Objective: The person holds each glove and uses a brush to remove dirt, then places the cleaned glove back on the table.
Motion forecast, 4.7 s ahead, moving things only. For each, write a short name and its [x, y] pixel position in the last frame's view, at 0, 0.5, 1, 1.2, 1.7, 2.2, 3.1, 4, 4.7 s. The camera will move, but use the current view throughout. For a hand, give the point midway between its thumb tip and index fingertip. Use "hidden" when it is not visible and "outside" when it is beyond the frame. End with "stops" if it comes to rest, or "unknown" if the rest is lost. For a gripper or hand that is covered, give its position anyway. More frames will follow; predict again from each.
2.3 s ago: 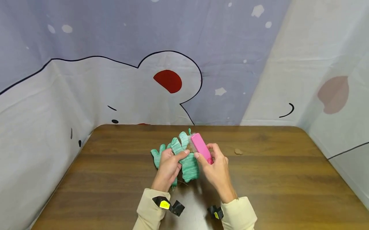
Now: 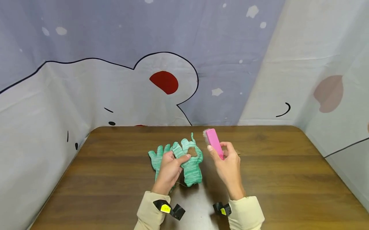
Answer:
green knit glove: [190, 161] [188, 162] [186, 161] [186, 162] [183, 158] [180, 159] [176, 153] [179, 157] [180, 158]
pink cleaning brush: [216, 148] [198, 152] [200, 152] [202, 152] [212, 149] [197, 152] [204, 154] [196, 154] [198, 154]
left hand: [186, 156] [188, 152] [187, 152] [187, 153] [181, 150] [180, 150] [172, 143] [179, 145] [180, 146]
right hand: [213, 145] [196, 150] [196, 150] [200, 150] [209, 147] [193, 152] [202, 153] [193, 154] [195, 154]

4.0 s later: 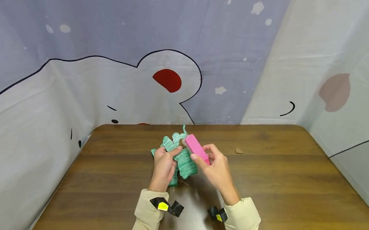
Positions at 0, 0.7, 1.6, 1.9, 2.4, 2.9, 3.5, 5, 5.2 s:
pink cleaning brush: [199, 153] [201, 153] [201, 151] [198, 154] [200, 153] [215, 147] [201, 150] stops
left hand: [182, 143] [183, 145] [184, 145] [183, 144] [184, 147] [184, 148] [186, 150] [183, 141] [184, 143]
right hand: [196, 153] [198, 153] [198, 150] [194, 152] [196, 152] [211, 146] [198, 149] [203, 147] [200, 149]

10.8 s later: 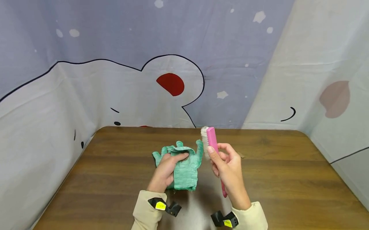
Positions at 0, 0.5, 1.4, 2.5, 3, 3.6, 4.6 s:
green knit glove: [185, 166] [184, 166] [190, 155] [190, 153] [191, 153] [186, 153] [184, 154]
pink cleaning brush: [214, 151] [210, 153] [203, 153] [204, 154] [213, 151] [201, 154] [200, 156]
left hand: [188, 154] [185, 157] [185, 154] [189, 147] [188, 146] [185, 146] [183, 146]
right hand: [210, 149] [206, 151] [200, 153] [200, 152] [209, 149] [198, 153] [198, 155]

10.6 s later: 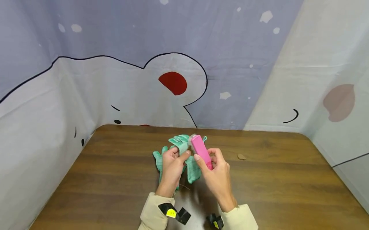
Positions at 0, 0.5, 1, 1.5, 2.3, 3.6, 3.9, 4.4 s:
green knit glove: [190, 157] [190, 158] [189, 156] [186, 155] [178, 150] [183, 152] stops
pink cleaning brush: [203, 155] [208, 155] [213, 153] [203, 155] [213, 155] [201, 156] stops
left hand: [189, 151] [189, 152] [185, 153] [185, 145] [174, 141] stops
right hand: [201, 154] [205, 154] [210, 152] [200, 155] [209, 156] [199, 159] stops

